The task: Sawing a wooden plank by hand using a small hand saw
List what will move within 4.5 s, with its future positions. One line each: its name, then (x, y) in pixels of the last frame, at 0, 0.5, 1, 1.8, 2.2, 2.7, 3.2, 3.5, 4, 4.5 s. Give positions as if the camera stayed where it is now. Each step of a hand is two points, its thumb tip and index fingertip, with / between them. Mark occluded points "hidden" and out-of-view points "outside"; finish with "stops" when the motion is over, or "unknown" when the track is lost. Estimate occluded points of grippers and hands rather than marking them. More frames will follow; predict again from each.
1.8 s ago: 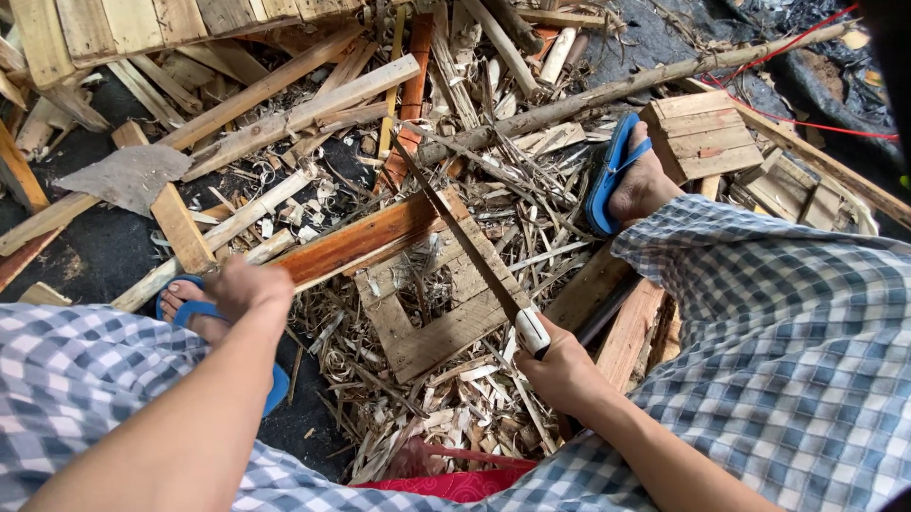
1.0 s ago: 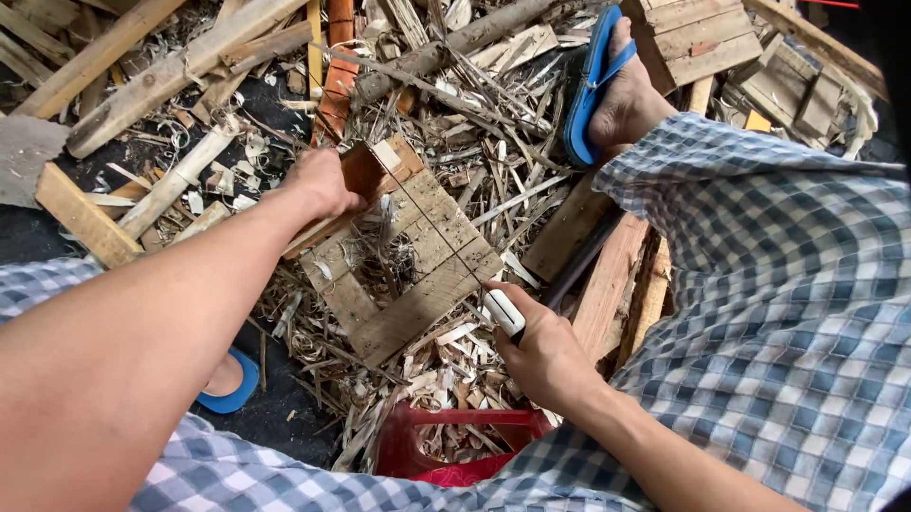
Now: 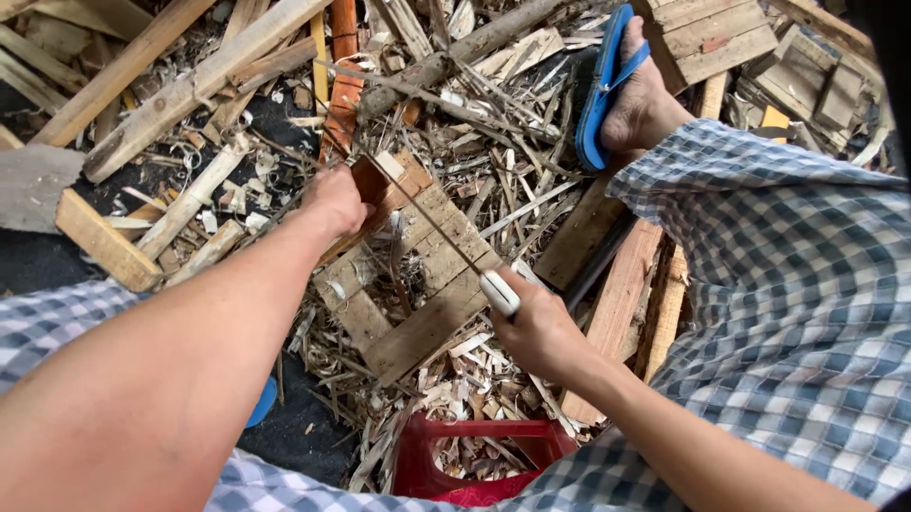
hand saw with black and white handle: (450, 239) (449, 248) (468, 279) (413, 211) (416, 220) (425, 226) (427, 231) (470, 280) (463, 276) (463, 275)
stacked orange and pale wooden planks: (320, 239) (304, 238) (302, 235) (293, 238) (284, 236) (289, 233) stops
left hand: (365, 219)/(343, 189) (359, 222)/(341, 183) (341, 224)/(338, 175) (355, 215)/(337, 185) (342, 225)/(334, 175) (332, 224)/(333, 170) (355, 218)/(335, 180) (355, 219)/(337, 184) (362, 224)/(334, 181) (335, 232)/(331, 170)
right hand: (492, 325)/(472, 286) (498, 333)/(483, 302) (504, 356)/(484, 306) (448, 297)/(433, 261) (462, 288)/(445, 245) (476, 300)/(447, 256) (457, 305)/(445, 263) (512, 363)/(489, 309) (502, 363)/(480, 310) (507, 352)/(486, 321)

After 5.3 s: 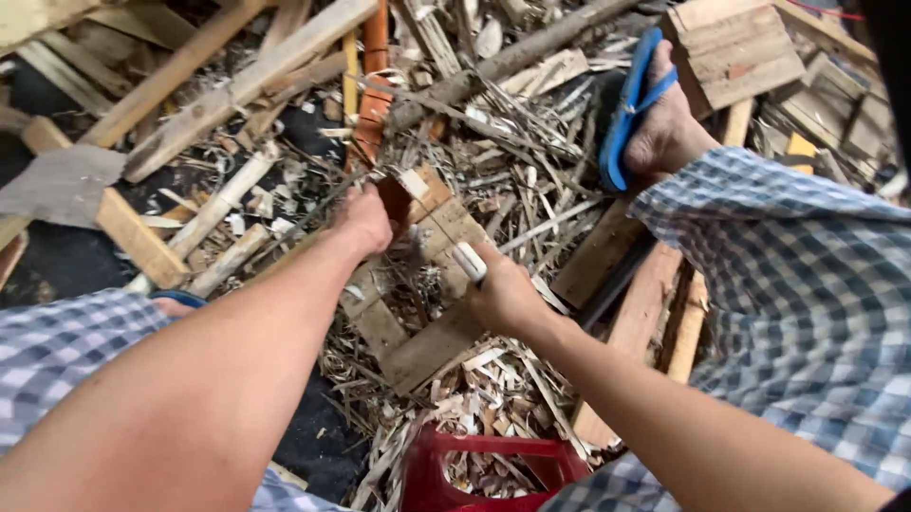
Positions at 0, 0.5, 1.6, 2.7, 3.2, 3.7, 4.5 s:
hand saw with black and white handle: (434, 225) (438, 224) (433, 222) (534, 257) (517, 284) (533, 292) (539, 301)
stacked orange and pale wooden planks: (320, 239) (319, 237) (323, 246) (338, 253) (318, 271) (321, 263) (243, 221)
left hand: (382, 233)/(365, 194) (370, 233)/(365, 182) (387, 232)/(368, 193) (381, 224)/(344, 181) (254, 327)/(211, 345) (244, 329)/(242, 333) (145, 339)/(140, 318)
right hand: (470, 297)/(457, 258) (481, 302)/(464, 260) (458, 290)/(444, 249) (526, 342)/(530, 313) (519, 348)/(522, 326) (525, 359)/(537, 320) (540, 377)/(570, 325)

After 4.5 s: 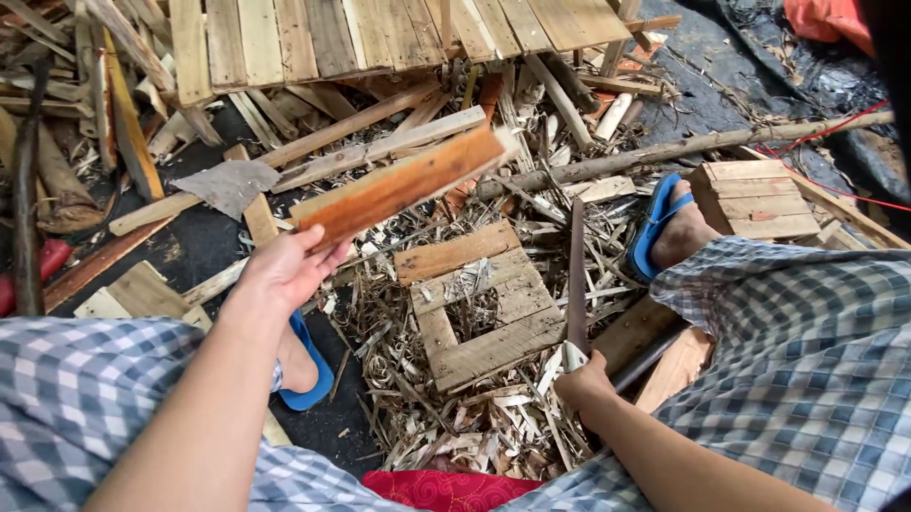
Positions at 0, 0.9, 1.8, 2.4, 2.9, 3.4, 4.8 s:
hand saw with black and white handle: (576, 316) (548, 322) stops
stacked orange and pale wooden planks: (406, 185) (550, 173) (535, 198) (528, 185) (520, 187) (534, 162) (536, 160)
left hand: (324, 237)/(321, 227) (461, 258)/(457, 251) (491, 278)/(503, 292) (504, 266)/(508, 277) (511, 262)/(511, 267) (504, 264)/(505, 269) (522, 298)/(448, 221)
right hand: (566, 387)/(597, 354) (493, 199)/(483, 218) (512, 217)/(503, 215) (501, 193)/(494, 197) (500, 193)/(486, 195) (496, 181)/(484, 179) (487, 227)/(494, 217)

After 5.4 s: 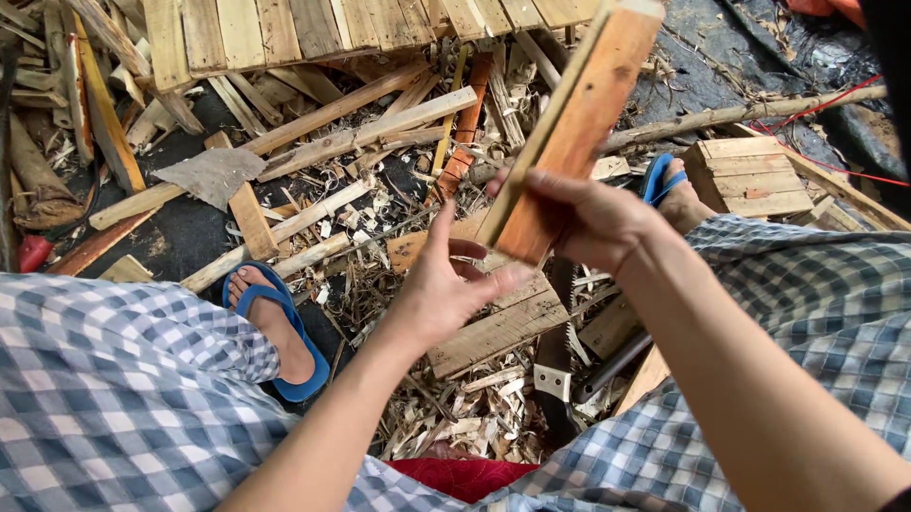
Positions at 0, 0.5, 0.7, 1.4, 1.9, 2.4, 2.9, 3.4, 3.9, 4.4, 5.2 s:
stacked orange and pale wooden planks: (572, 131) (539, 164) (536, 161) (557, 139) (506, 174) (480, 202) (457, 246) (450, 243) (412, 257) (403, 261) (415, 253)
left hand: (528, 276)/(453, 211) (517, 236)/(513, 243) (521, 240)/(509, 260) (517, 279)/(482, 249) (554, 162)/(449, 110) (511, 206)/(448, 148) (492, 238)/(447, 201) (483, 236)/(440, 204) (445, 273)/(423, 229) (435, 271)/(415, 228) (440, 266)/(419, 213)
right hand: (514, 174)/(514, 163) (517, 171)/(501, 162) (510, 175)/(494, 168) (506, 196)/(502, 193) (453, 268)/(468, 270) (433, 292)/(446, 289) (410, 300)/(421, 297) (407, 298)/(415, 296) (486, 309)/(492, 304) (506, 310)/(498, 308) (512, 312)/(500, 309)

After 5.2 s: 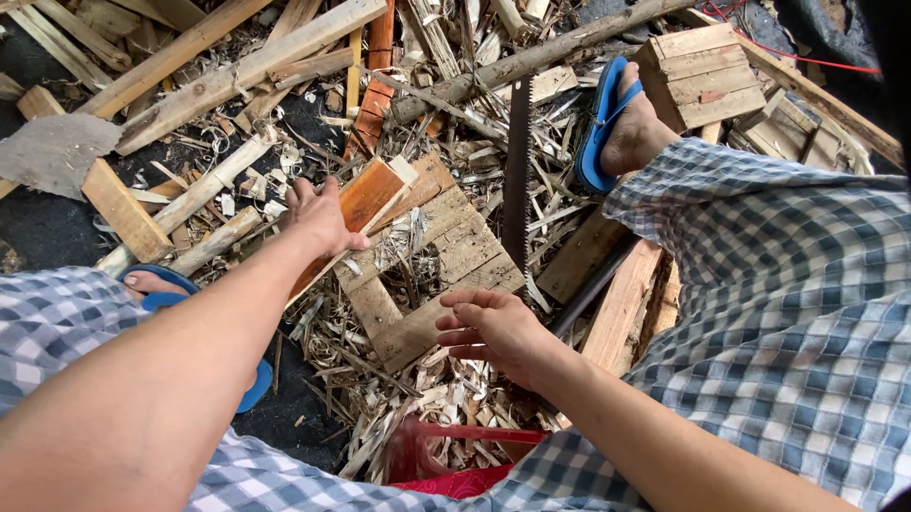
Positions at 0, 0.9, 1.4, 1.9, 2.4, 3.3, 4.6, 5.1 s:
hand saw with black and white handle: (514, 239) (514, 239) (514, 239) (514, 239) (511, 222) (546, 240) (475, 206) (519, 192)
stacked orange and pale wooden planks: (335, 235) (314, 238) (317, 238) (319, 235) (326, 229) (313, 237) (316, 238) (326, 230)
left hand: (367, 245)/(329, 181) (364, 226)/(355, 191) (366, 227)/(359, 193) (351, 182)/(346, 179) (354, 173)/(344, 174) (344, 183)/(351, 191) (360, 221)/(350, 201) (343, 192)/(357, 185)
right hand: (458, 308)/(444, 302) (462, 310)/(446, 304) (468, 302)/(454, 294) (553, 307)/(550, 310) (515, 338)/(529, 329) (585, 300)/(585, 317) (483, 294)/(480, 284) (493, 315)/(495, 313)

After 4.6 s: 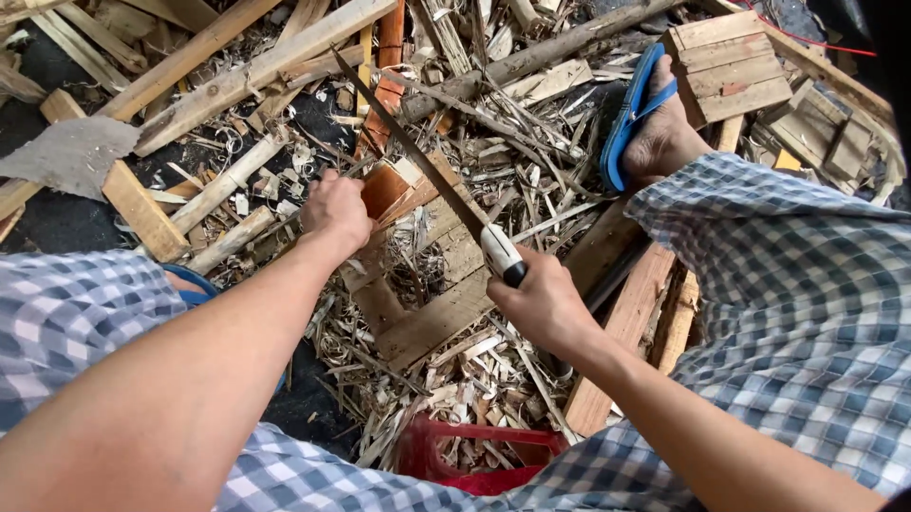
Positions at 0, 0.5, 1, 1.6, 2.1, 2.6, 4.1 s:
hand saw with black and white handle: (467, 216) (492, 219) (488, 230) (479, 233) (481, 228) (471, 219) (433, 180)
left hand: (368, 217)/(359, 197) (350, 188)/(365, 182) (376, 209)/(373, 194) (375, 210)/(357, 195) (385, 227)/(359, 191) (365, 228)/(344, 186) (376, 224)/(353, 186)
right hand: (489, 294)/(486, 283) (500, 315)/(501, 312) (503, 314)/(507, 312) (493, 306)/(497, 305) (496, 313)/(501, 310) (503, 311)/(496, 298) (462, 272)/(466, 270)

